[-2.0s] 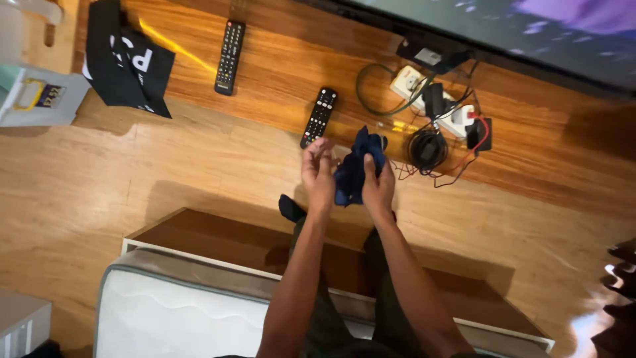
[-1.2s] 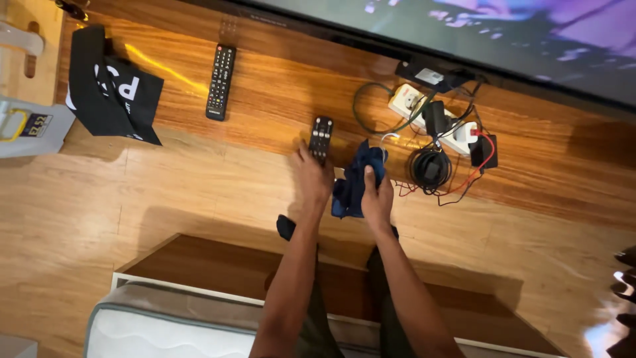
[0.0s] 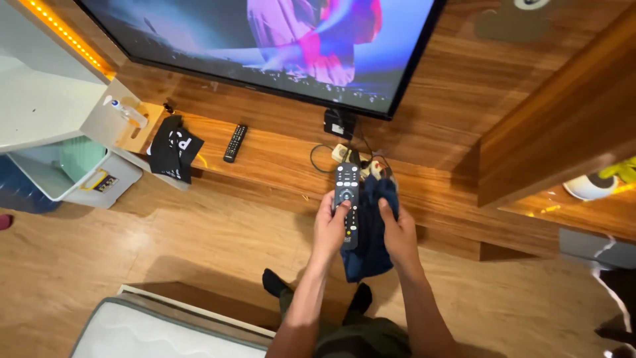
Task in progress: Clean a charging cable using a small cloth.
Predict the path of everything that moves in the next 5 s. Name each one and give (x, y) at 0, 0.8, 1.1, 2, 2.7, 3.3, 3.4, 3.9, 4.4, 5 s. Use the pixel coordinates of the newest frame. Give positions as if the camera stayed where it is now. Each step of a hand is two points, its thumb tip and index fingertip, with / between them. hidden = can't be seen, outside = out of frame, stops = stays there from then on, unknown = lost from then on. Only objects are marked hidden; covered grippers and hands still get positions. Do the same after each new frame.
black remote with round pad and white buttons: (346, 205) (364, 212) (361, 207) (365, 210) (366, 213) (360, 212) (360, 211) (358, 212) (355, 215) (358, 219)
blue patterned cloth: (371, 231) (389, 233) (385, 239) (389, 235) (388, 235) (383, 237) stops
white charging cable: hidden (390, 165) (386, 171) (393, 170) (392, 169) (385, 173) stops
left hand: (346, 201)/(347, 192) (365, 208)/(368, 197) (362, 203)/(365, 191) (366, 208)/(369, 195) (366, 207)/(369, 195) (361, 208)/(362, 195) (360, 208)/(361, 194) (361, 208)/(361, 196) (351, 206)/(357, 213) (355, 208)/(362, 208)
right hand: (383, 202)/(373, 199) (400, 196)/(387, 195) (396, 204)/(387, 205) (398, 204)/(388, 202) (400, 202)/(389, 200) (394, 206)/(383, 202) (392, 208)/(382, 204) stops

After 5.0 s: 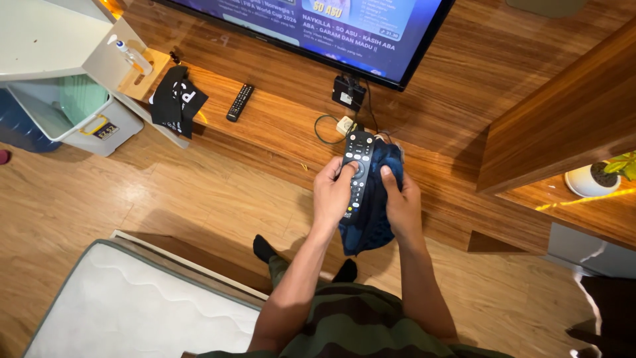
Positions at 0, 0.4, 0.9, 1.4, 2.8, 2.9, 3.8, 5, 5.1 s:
left hand: (353, 163)/(361, 164) (360, 176)/(364, 161) (360, 174)/(364, 162) (356, 167)/(360, 153) (365, 168)/(365, 166) (366, 167)/(365, 167) (367, 170)/(367, 164) (364, 171)/(364, 150) (366, 173)/(361, 148)

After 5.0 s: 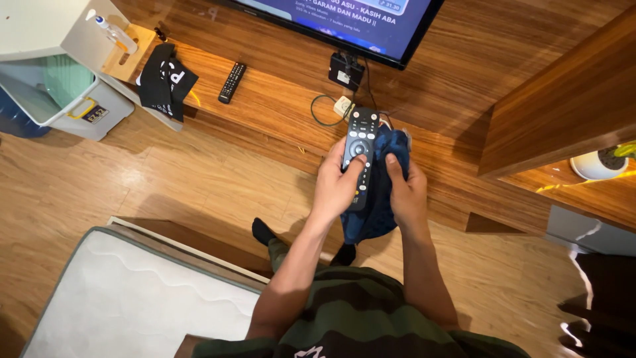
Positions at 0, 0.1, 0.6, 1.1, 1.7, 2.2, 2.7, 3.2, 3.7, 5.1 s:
black remote with round pad and white buttons: (359, 159) (362, 160) (362, 160) (363, 158) (362, 159) (362, 163) (362, 161) (363, 162) (363, 163) (336, 151)
blue patterned cloth: (380, 187) (382, 184) (383, 185) (382, 186) (382, 186) (381, 186) (381, 186) (382, 186) (382, 186) (360, 172)
left hand: (362, 157)/(363, 135) (364, 159)/(359, 132) (364, 159)/(364, 135) (365, 157)/(366, 134) (363, 151)/(364, 137) (363, 155)/(365, 141) (362, 152)/(366, 141) (362, 163)/(363, 136) (364, 153)/(366, 140) (339, 145)/(337, 125)
right hand: (392, 158)/(382, 155) (395, 156)/(386, 154) (396, 157)/(386, 155) (397, 156)/(387, 153) (395, 157)/(386, 154) (396, 157)/(386, 155) (394, 157)/(385, 155) (396, 156)/(387, 154) (395, 156)/(385, 152) (370, 145)/(362, 144)

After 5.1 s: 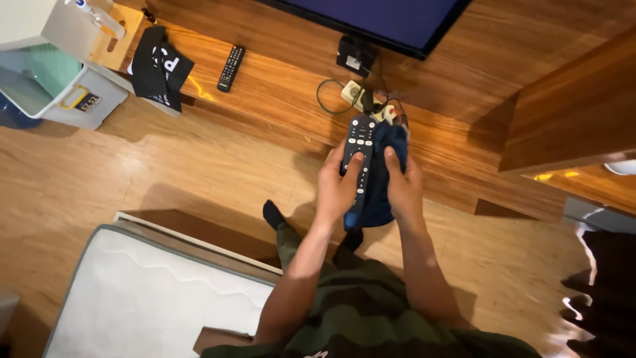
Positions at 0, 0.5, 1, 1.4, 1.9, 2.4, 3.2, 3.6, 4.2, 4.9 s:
black remote with round pad and white buttons: (358, 163) (315, 113) (294, 92) (286, 78) (296, 89) (297, 93) (280, 91) stops
blue patterned cloth: (379, 177) (340, 156) (321, 136) (315, 132) (317, 132) (318, 142) (337, 134) (347, 128) (353, 115) (354, 132)
white charging cable: hidden hidden hidden hidden hidden (353, 117) hidden hidden (420, 107) (482, 100)
left hand: (359, 154)/(356, 133) (330, 130)/(312, 101) (308, 111)/(297, 92) (298, 96)/(283, 77) (304, 109)/(291, 87) (306, 111)/(292, 89) (340, 135)/(330, 107) (353, 130)/(333, 97) (362, 107)/(337, 60) (386, 107)/(371, 75)
right hand: (389, 150)/(380, 148) (352, 129)/(346, 130) (333, 111)/(332, 111) (327, 108)/(325, 112) (329, 110)/(327, 115) (329, 117)/(328, 129) (349, 119)/(344, 119) (367, 114)/(352, 105) (382, 87)/(384, 81) (418, 70)/(419, 62)

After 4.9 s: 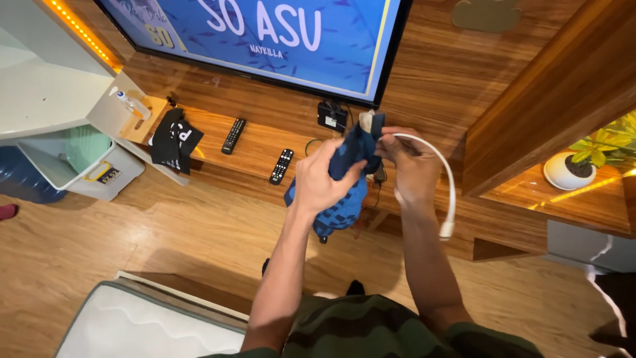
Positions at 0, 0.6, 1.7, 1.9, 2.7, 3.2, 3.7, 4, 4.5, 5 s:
blue patterned cloth: (340, 184) (331, 182) (324, 172) (323, 170) (335, 174) (333, 175) (326, 175) (325, 173) (330, 170) (338, 163)
white charging cable: (437, 154) (394, 151) (419, 154) (417, 155) (402, 172) (413, 157) (418, 158) (412, 150) (411, 168) (402, 169)
left hand: (363, 163)/(349, 140) (351, 161)/(343, 141) (352, 155)/(354, 140) (349, 157)/(351, 141) (367, 158)/(368, 142) (357, 158)/(361, 141) (346, 154)/(348, 138) (350, 155)/(354, 135) (355, 149)/(360, 133) (364, 151)/(374, 129)
right hand: (386, 136)/(387, 130) (386, 155)/(399, 137) (427, 149)/(425, 136) (422, 150)/(420, 138) (411, 161)/(405, 154) (408, 158)/(414, 146) (432, 153)/(423, 144) (410, 149)/(411, 139) (423, 150)/(406, 144) (398, 152)/(394, 143)

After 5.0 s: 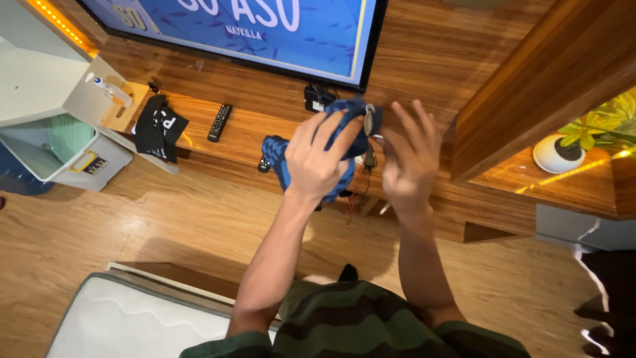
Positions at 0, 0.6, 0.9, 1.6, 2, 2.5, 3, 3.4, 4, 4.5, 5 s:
blue patterned cloth: (320, 154) (315, 151) (321, 151) (316, 151) (315, 160) (312, 160) (315, 164) (306, 163) (318, 164) (315, 162) (312, 162)
white charging cable: (388, 159) (420, 131) (389, 144) (385, 192) (391, 176) (404, 161) (380, 183) (412, 151) (389, 170) (377, 209) (404, 172)
left hand: (348, 141)/(356, 118) (337, 133)/(345, 111) (347, 136)/(362, 116) (348, 134)/(363, 110) (353, 136)/(357, 129) (334, 132)/(355, 113) (343, 137)/(360, 111) (323, 137)/(337, 109) (336, 137)/(358, 112) (338, 141)/(360, 116) (330, 140)/(347, 112)
right hand: (384, 141)/(380, 132) (420, 129)/(418, 125) (393, 137)/(388, 124) (384, 137)/(385, 127) (396, 134)/(391, 130) (411, 129)/(406, 130) (390, 141)/(384, 132) (417, 135)/(412, 129) (404, 134)/(396, 129) (379, 142)/(376, 131) (413, 136)/(406, 131)

